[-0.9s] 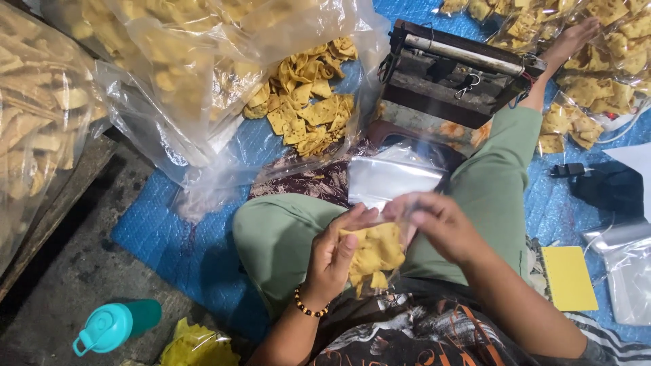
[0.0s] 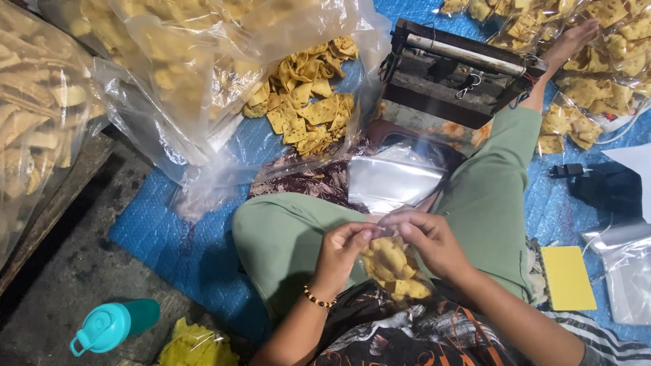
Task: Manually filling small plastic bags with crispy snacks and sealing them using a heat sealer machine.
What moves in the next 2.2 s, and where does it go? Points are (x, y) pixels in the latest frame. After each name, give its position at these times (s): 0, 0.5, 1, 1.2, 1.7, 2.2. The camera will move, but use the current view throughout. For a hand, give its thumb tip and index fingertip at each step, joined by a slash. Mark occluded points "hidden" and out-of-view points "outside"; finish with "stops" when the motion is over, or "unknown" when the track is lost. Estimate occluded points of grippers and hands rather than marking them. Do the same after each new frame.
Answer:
small clear bag of yellow chips: (392, 264) (399, 255) (400, 240) (414, 232) (422, 224) (441, 206)
left hand: (369, 232)/(376, 225) (381, 219)/(391, 227) (391, 208)/(401, 219) (393, 198)/(412, 202) (406, 189)/(415, 195) (415, 169)/(420, 169)
right hand: (399, 227)/(384, 224) (414, 219)/(401, 210) (412, 218)/(411, 213) (449, 199)/(445, 203) (458, 204)/(455, 206) (483, 185)/(485, 184)

